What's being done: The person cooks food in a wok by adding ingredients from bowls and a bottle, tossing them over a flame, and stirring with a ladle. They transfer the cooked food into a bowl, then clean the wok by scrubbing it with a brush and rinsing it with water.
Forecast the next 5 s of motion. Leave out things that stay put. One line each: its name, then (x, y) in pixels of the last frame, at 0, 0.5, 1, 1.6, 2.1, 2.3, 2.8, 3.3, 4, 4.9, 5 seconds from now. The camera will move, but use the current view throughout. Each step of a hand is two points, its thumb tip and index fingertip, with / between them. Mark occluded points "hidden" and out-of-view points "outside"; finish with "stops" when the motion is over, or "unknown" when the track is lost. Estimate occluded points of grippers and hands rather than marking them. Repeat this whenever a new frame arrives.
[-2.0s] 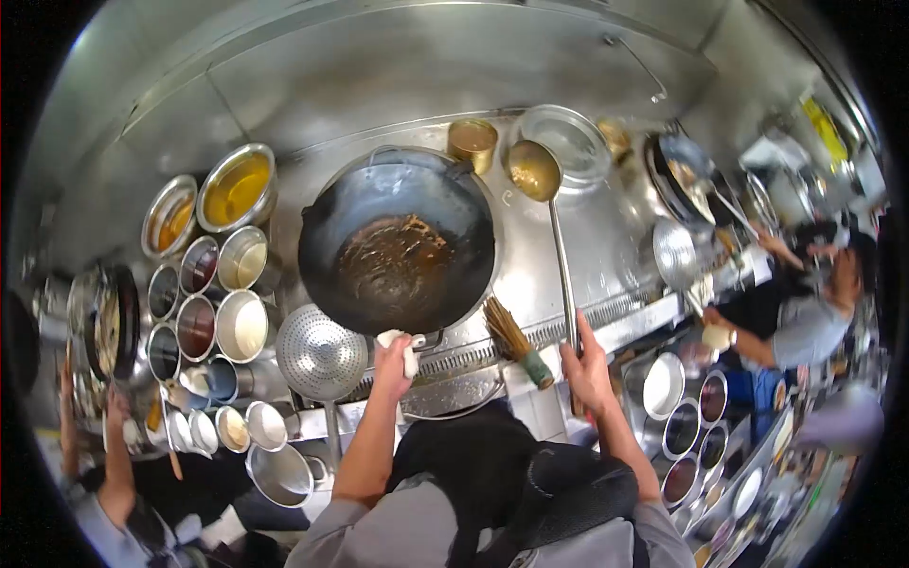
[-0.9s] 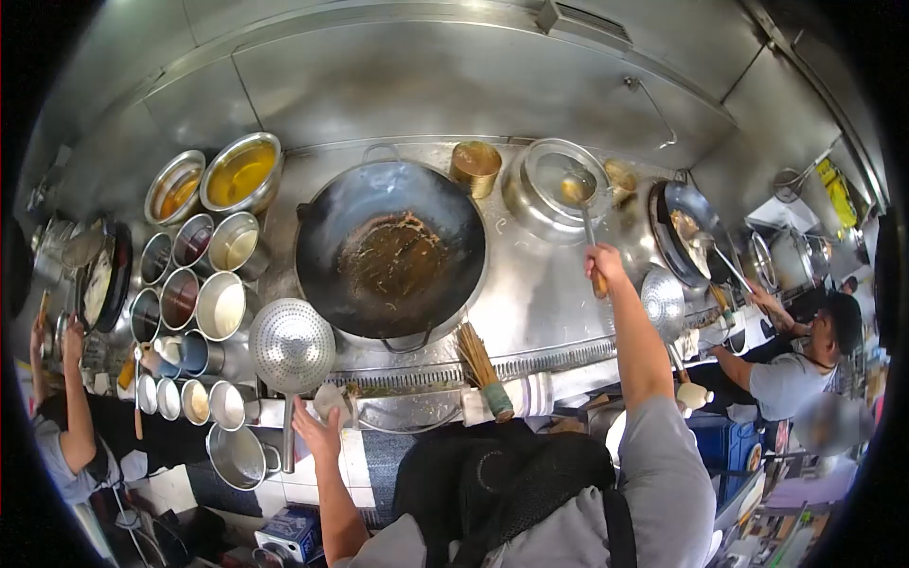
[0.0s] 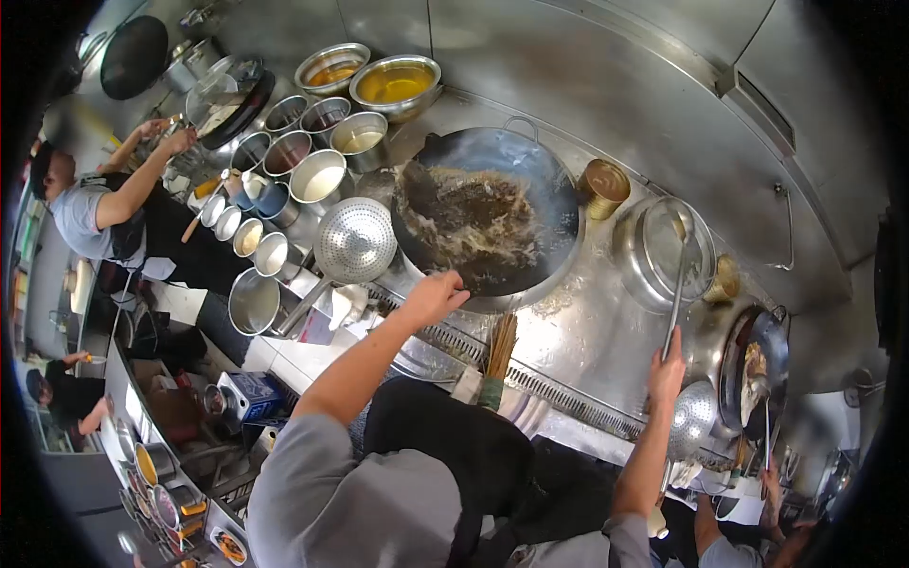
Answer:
long steel ladle with wooden handle: (677, 291) (680, 303) (660, 295) (628, 293) (593, 291) (488, 284) (350, 215) (342, 215) (343, 207) (345, 203) (353, 205)
bamboo wok brush: (498, 362) (498, 362) (498, 362) (498, 362) (498, 362) (498, 362) (505, 354) (462, 241) (457, 219) (485, 213) (481, 196)
left hand: (467, 289)/(459, 287) (500, 275)/(492, 270) (510, 254)/(513, 239) (481, 304)/(472, 290) (471, 316)/(459, 293) (468, 362)/(466, 302) (311, 205)/(309, 198) (297, 203)/(296, 209) (291, 199)/(292, 205) (314, 211)/(310, 208) (313, 216)/(309, 214)
right hand: (662, 344)/(682, 319) (691, 337)/(689, 330) (641, 339)/(655, 314) (651, 319)/(661, 296) (626, 335)/(620, 321) (510, 312)/(501, 309) (489, 381)/(516, 368) (477, 258)/(493, 237) (480, 235)/(484, 207) (489, 239)/(497, 211) (486, 236)/(497, 206)

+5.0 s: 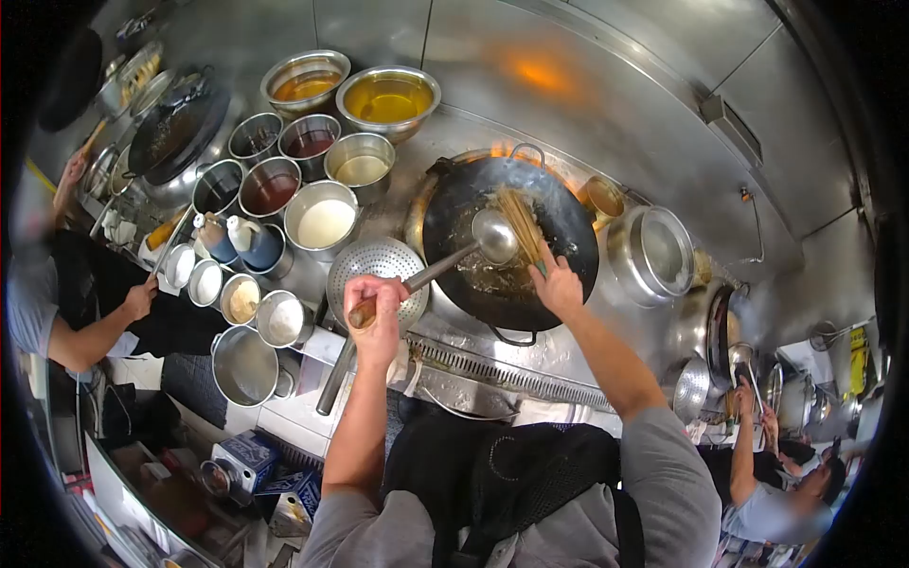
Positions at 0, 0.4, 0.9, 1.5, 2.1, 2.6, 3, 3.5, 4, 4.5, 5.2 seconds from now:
long steel ladle with wooden handle: (443, 266) (439, 288) (473, 305) (473, 284) (510, 274) (554, 287) (596, 333) (576, 370) (584, 362) stops
bamboo wok brush: (524, 231) (504, 270) (499, 258) (621, 203) (663, 264) (710, 320) (709, 354) (698, 317) (513, 243) (517, 222) (505, 240)
left hand: (389, 284)/(378, 280) (390, 333)/(376, 318) (427, 351)/(435, 359) (425, 363)/(416, 342) (416, 372)/(412, 347) (494, 411)/(492, 381) (533, 425)/(529, 396) (536, 434)/(528, 417) (402, 386)/(391, 374) (403, 370)/(386, 349) (399, 375)/(409, 358)
right hand: (534, 272)/(541, 241) (509, 274)/(507, 264) (517, 296)/(519, 262) (615, 237)/(632, 211) (681, 268)/(677, 228) (708, 341)/(718, 315) (700, 369)/(712, 341) (694, 348)/(704, 323) (527, 273)/(531, 249) (527, 258)/(536, 236) (525, 278)/(527, 251)

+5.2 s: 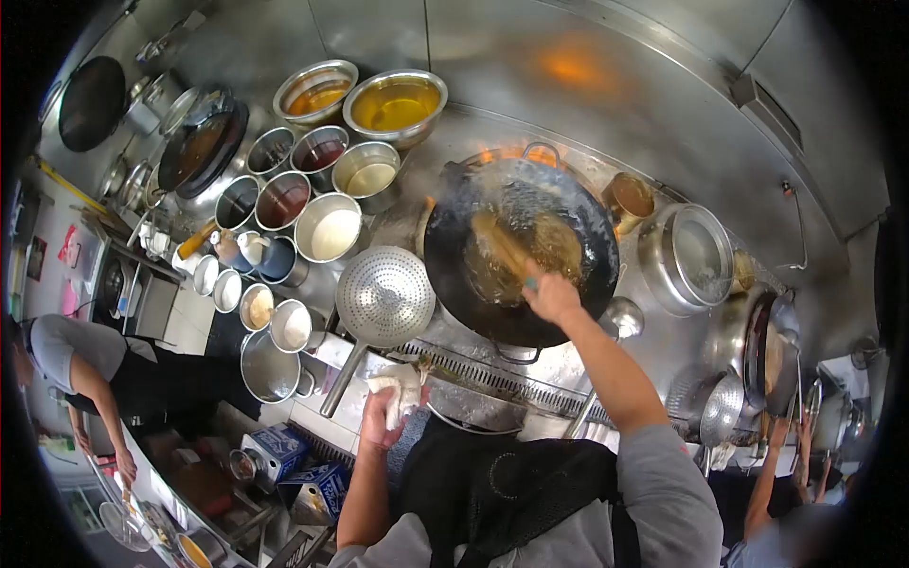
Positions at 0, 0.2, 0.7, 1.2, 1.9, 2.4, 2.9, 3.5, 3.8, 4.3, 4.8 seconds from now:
bamboo wok brush: (506, 250) (567, 279) (502, 297) (491, 284) (562, 299) (493, 289) (505, 276) (522, 301) (521, 237) (529, 224) (586, 264)
white cloth: (399, 390) (386, 394) (389, 395) (396, 397) (386, 394) (395, 384) (391, 383) (394, 375) stops
left hand: (390, 387)/(405, 370) (380, 387)/(390, 371) (377, 384)/(399, 371) (384, 382)/(406, 378) (380, 377)/(395, 373) (386, 370)/(402, 363) (384, 367)/(399, 362) (387, 361)/(396, 353) stops
right hand: (533, 289)/(537, 259) (581, 306)/(584, 273) (534, 318)/(530, 292) (514, 311)/(520, 280) (578, 313)/(582, 287) (522, 310)/(522, 291) (527, 306)/(531, 283) (547, 318)/(545, 293) (543, 266)/(547, 247) (536, 259)/(548, 239) (599, 280)/(593, 257)

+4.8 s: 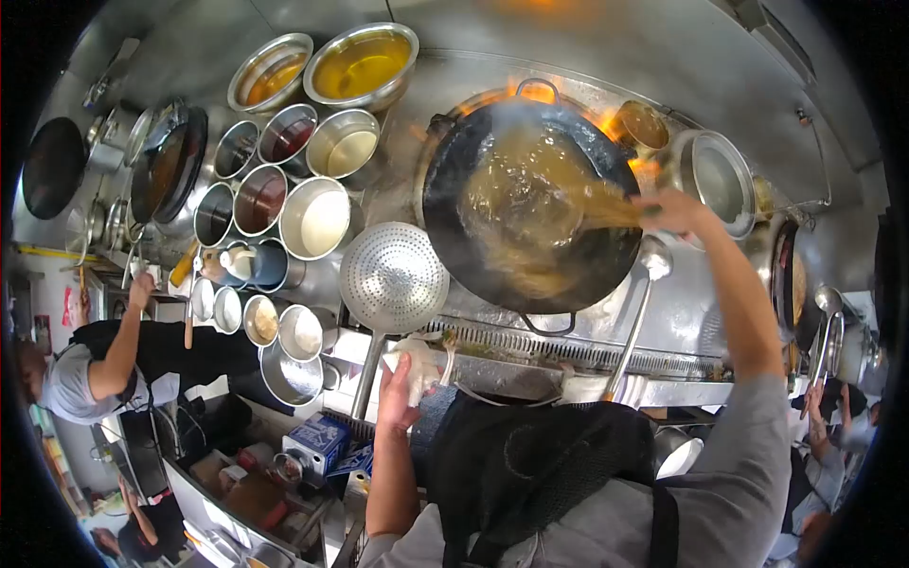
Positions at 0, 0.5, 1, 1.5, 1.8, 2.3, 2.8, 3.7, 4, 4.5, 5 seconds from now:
bamboo wok brush: (611, 212) (590, 218) (552, 203) (557, 204) (568, 263) (604, 220) (519, 266) (687, 355) (648, 277) (507, 255) (680, 360)
white cloth: (413, 366) (413, 362) (405, 371) (409, 369) (416, 360) (414, 356) (461, 356) (524, 315) stops
left hand: (407, 351)/(415, 343) (402, 343)/(415, 337) (396, 353)/(402, 345) (397, 353)/(409, 347) (407, 343)/(415, 334) (408, 339)/(412, 328) (446, 331)/(471, 331) (537, 299)/(540, 297) (538, 300)/(540, 297) (541, 300)/(539, 296) (542, 307)/(536, 295)
right hand: (628, 230)/(617, 203) (597, 247)/(595, 217) (572, 232)/(572, 206) (574, 230)/(574, 204) (598, 272)/(595, 248) (611, 253)/(614, 217) (562, 286)/(554, 257) (673, 394)/(691, 371) (655, 333)/(666, 294) (550, 276)/(545, 239) (661, 398)/(689, 375)

